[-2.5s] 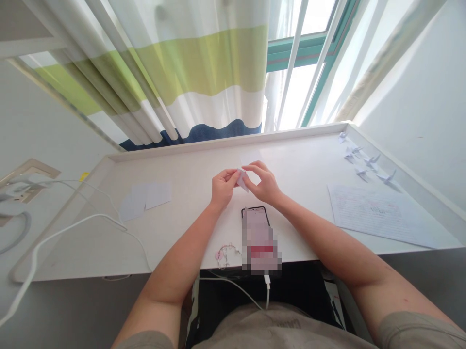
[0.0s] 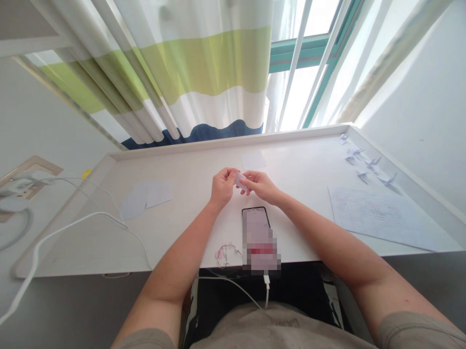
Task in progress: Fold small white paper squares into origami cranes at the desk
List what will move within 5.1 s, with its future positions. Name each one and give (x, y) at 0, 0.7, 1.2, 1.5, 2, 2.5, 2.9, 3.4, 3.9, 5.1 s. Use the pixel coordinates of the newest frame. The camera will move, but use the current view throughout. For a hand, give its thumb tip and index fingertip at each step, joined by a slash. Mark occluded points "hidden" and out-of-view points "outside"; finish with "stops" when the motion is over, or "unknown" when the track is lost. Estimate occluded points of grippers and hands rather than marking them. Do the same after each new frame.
small folded white origami paper: (240, 180) (241, 182) (240, 179) (243, 176) (247, 177) (245, 181) (245, 181) (245, 181) (247, 179) (248, 175)
left hand: (239, 168)/(239, 175) (239, 168)/(236, 178) (238, 167)/(236, 179) (239, 168)/(239, 177) (247, 175)/(240, 172) (248, 176)/(244, 182) (252, 182)/(249, 184) (252, 184)/(250, 189) (247, 176)/(246, 185) (244, 175)/(240, 173)
right hand: (237, 179)/(238, 182) (239, 177)/(241, 186) (238, 178)/(240, 184) (238, 178)/(241, 184) (248, 179)/(243, 168) (244, 176)/(244, 181) (245, 173)/(248, 179) (244, 175)/(248, 183) (246, 173)/(249, 179) (249, 169)/(251, 175)

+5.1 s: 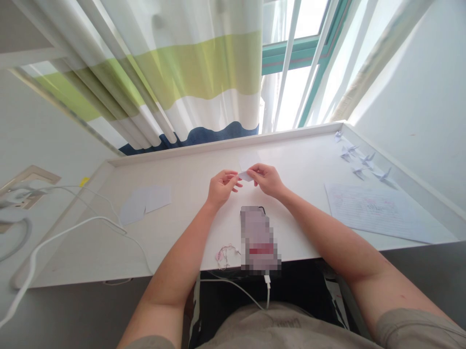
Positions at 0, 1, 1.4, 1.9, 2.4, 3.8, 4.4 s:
small folded white origami paper: (245, 176) (245, 177) (245, 178) (244, 180) (241, 177) (241, 185) (242, 184)
left hand: (241, 176)/(237, 174) (236, 174)/(232, 177) (239, 174)/(237, 177) (244, 176)/(242, 181) (236, 180)/(239, 173) (240, 188)/(242, 190) (239, 187)/(243, 189)
right hand: (246, 171)/(248, 176) (245, 171)/(248, 176) (245, 173)/(248, 177) (242, 173)/(245, 178) (246, 178)/(241, 176) (242, 188)/(242, 190) (243, 185)/(243, 188)

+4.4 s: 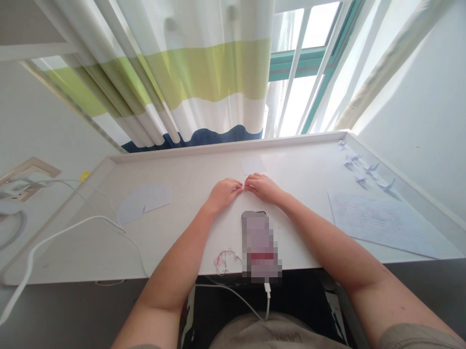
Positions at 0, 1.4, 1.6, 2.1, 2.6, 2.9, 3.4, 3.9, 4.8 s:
left hand: (241, 190)/(244, 192) (239, 188)/(240, 192) (242, 188)/(241, 190) (241, 188)/(240, 190) (241, 186)/(240, 190) (241, 187)/(240, 190) (241, 187)/(240, 190) (237, 187)/(235, 190) (234, 183)/(234, 183)
right hand: (244, 188)/(245, 191) (246, 186)/(248, 190) (246, 186)/(248, 190) (246, 186)/(248, 190) (248, 186)/(249, 190) (248, 187)/(249, 189) (254, 183)/(251, 179) (245, 185)/(242, 185) (249, 191)/(244, 192)

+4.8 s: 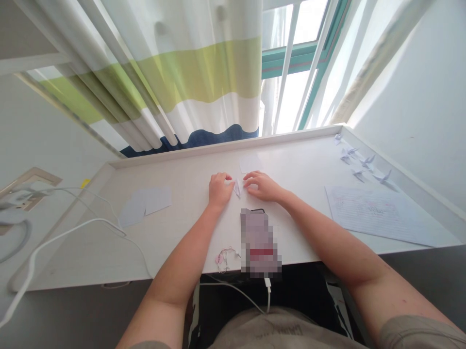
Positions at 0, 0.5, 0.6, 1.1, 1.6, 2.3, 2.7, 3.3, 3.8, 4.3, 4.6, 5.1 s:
left hand: (232, 183)/(232, 183) (233, 187)/(236, 189) (236, 189)/(237, 190) (235, 190)/(238, 192) (238, 193)/(240, 194) (236, 189)/(238, 190) stops

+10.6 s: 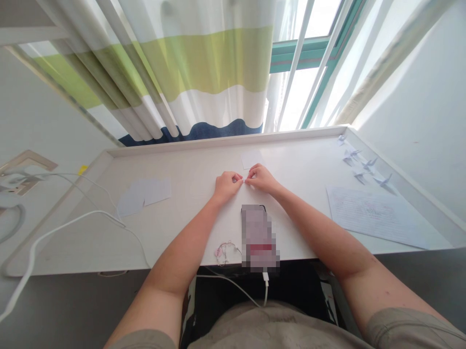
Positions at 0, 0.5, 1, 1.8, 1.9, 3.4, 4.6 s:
left hand: (242, 181)/(240, 185) (240, 181)/(240, 174) (241, 182)/(237, 182) (240, 185)/(242, 187) stops

